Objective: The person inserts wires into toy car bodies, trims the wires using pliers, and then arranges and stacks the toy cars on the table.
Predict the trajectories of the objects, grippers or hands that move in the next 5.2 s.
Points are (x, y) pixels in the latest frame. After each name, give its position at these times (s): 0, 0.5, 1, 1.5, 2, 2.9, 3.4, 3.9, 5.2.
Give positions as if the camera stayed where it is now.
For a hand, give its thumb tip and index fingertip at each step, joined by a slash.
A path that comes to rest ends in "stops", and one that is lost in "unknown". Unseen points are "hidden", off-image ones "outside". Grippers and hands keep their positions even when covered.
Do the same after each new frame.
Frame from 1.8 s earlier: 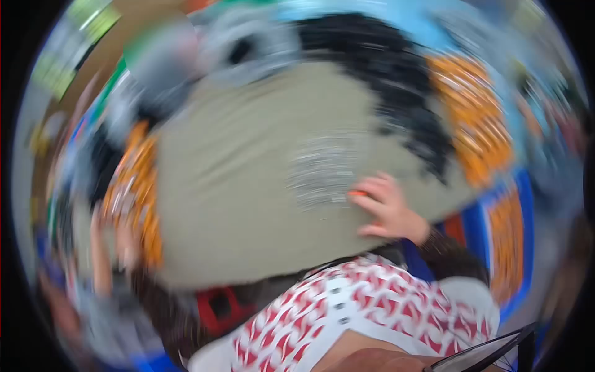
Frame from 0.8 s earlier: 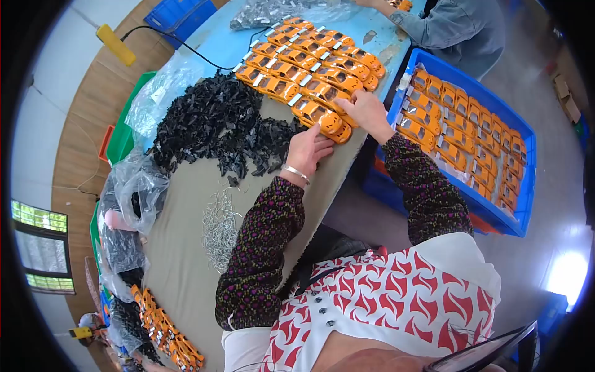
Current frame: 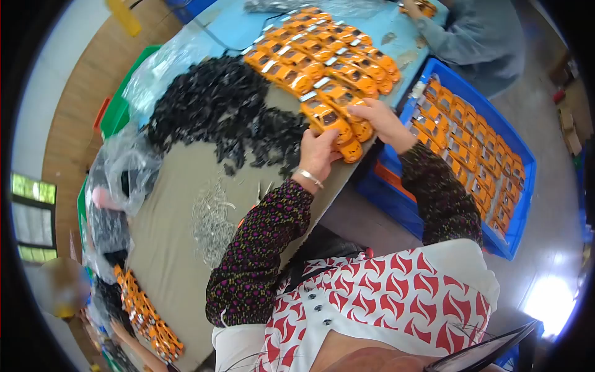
pair of orange toy cars: (330, 128) (219, 170) (189, 172) (185, 177) (180, 175) (180, 175) (180, 175) (180, 175) (163, 215)
pair of orange toy cars: (346, 105) (243, 137) (205, 151) (194, 161) stops
pair of orange toy cars: (290, 79) (290, 79) (290, 79) (290, 79) (290, 81) (291, 94) (285, 97) (197, 143) (189, 178)
pair of orange toy cars: hidden hidden hidden (293, 66) (301, 61) (300, 76) (297, 70) (216, 106) (206, 162)
left hand: (336, 127)/(334, 126) (219, 178)/(221, 165) (189, 181)/(182, 175) (177, 171)/(162, 168) (276, 81)/(280, 87) (289, 79)/(289, 89) (279, 82)/(283, 82) (179, 147)/(184, 140) (154, 210)/(144, 209)
right hand: (351, 108)/(347, 108) (238, 145)/(236, 141) (195, 162)/(202, 159) (206, 144)/(212, 129) (298, 71)/(303, 68) (294, 72)/(302, 71) (290, 61)/(293, 66) (205, 96)/(202, 98) (156, 176)/(158, 169)

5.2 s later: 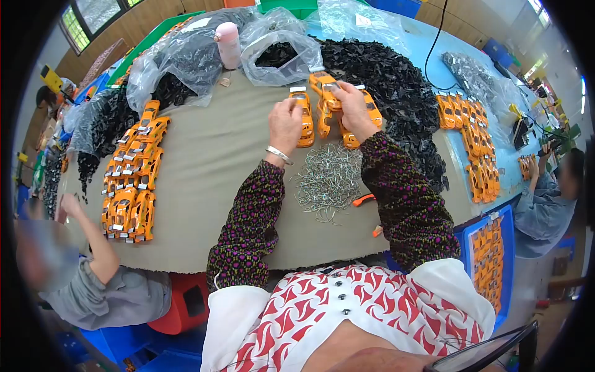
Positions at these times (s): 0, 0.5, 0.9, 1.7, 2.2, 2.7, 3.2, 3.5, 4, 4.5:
pair of orange toy cars: (324, 118) (323, 101) (313, 93) (325, 118) (326, 116) (329, 105) (331, 119) stops
orange toy car: (325, 88) (356, 77) (365, 92) (363, 101) (365, 100) (369, 97) (368, 112) stops
orange toy car stack: hidden hidden hidden hidden hidden hidden (485, 177) (485, 177) (485, 176) (491, 188)
left hand: (299, 106)/(286, 93) (340, 114)/(323, 97) (334, 103)/(321, 91) (335, 111)/(320, 104) (314, 103)/(299, 97) (343, 106)/(340, 101) (377, 99)/(378, 92) (467, 164)/(459, 162) (484, 176)/(467, 176) (479, 182)/(468, 169)
right hand: (331, 88)/(330, 83) (369, 77)/(368, 71) (377, 88)/(377, 84) (368, 96)/(374, 99) (360, 114)/(379, 109) (365, 104)/(381, 99) (441, 125)/(452, 120) (499, 177)/(500, 178) (486, 181)/(489, 186) (489, 180)/(483, 178)

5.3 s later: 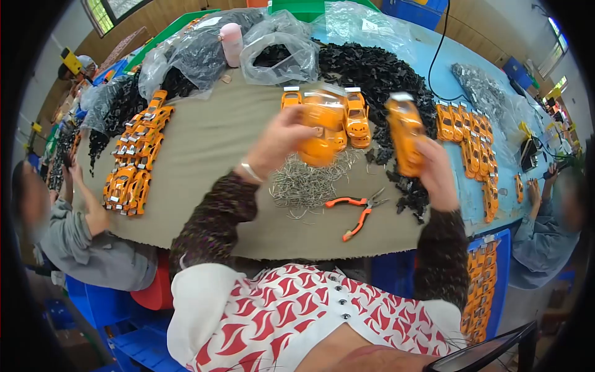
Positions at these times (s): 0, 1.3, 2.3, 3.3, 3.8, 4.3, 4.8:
pair of orange toy cars: (291, 104) (280, 112) (268, 110) (269, 115) stops
bunch of orange toy cars: (321, 126) (308, 114) (301, 112) stops
orange toy car stack: (406, 135) (359, 128) stops
orange toy car: (490, 198) (490, 198) (362, 98) (357, 113) stops
left hand: (314, 129)/(315, 109) (292, 95)/(288, 79) (270, 113)/(264, 101) (258, 110)/(256, 105) stops
right hand: (419, 142)/(409, 135) (430, 148)/(439, 142) (359, 112)/(375, 98) (445, 125)/(453, 124) (437, 123)/(447, 127) (437, 123)/(450, 123) (437, 132)/(451, 126)

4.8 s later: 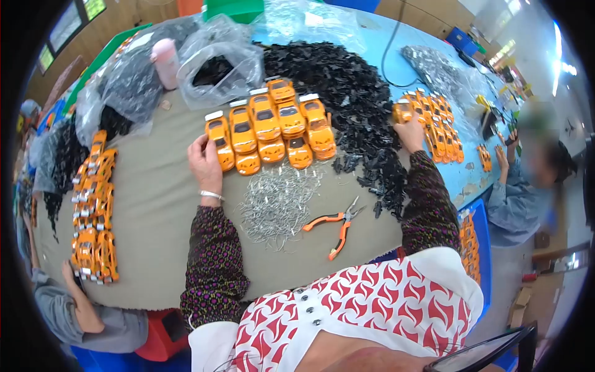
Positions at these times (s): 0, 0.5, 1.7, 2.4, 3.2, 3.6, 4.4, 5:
orange toy car: (403, 112) (273, 95) (241, 119) (239, 124) stops
orange toy car: (415, 108) (415, 108) (411, 103) (408, 107) (412, 99) (269, 85) (273, 115) (273, 115)
left hand: (210, 140)/(206, 135) (217, 138)/(207, 128) (249, 115)/(235, 94) (197, 133)/(193, 129) (200, 134)/(199, 131) stops
right hand: (399, 124)/(413, 115) (279, 113)/(290, 84) (405, 108)/(420, 110) (402, 115)/(415, 114) (401, 105)/(416, 99) (263, 102)/(285, 81) (433, 142)/(444, 140) (427, 140)/(435, 144)

